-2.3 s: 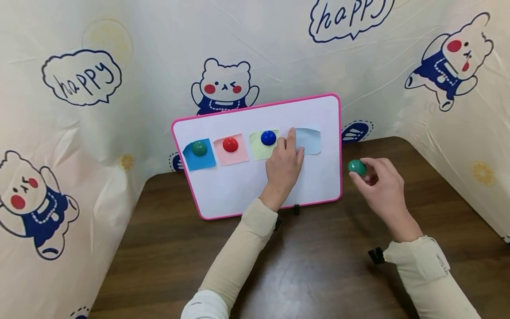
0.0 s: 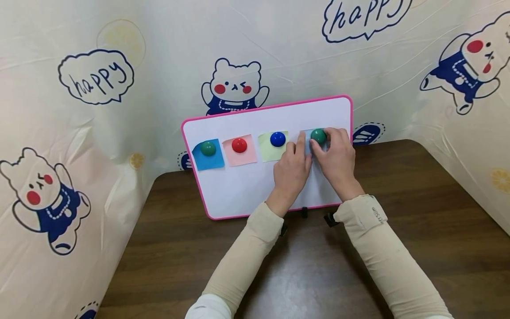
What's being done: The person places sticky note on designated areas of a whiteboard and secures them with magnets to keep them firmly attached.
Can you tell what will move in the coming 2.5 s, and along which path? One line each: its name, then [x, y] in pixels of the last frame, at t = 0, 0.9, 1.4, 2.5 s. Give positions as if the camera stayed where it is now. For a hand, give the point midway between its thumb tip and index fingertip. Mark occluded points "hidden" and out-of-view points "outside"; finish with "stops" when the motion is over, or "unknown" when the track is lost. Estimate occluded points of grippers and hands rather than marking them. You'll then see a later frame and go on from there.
left hand: [301, 143] [299, 148] [298, 151] [290, 157]

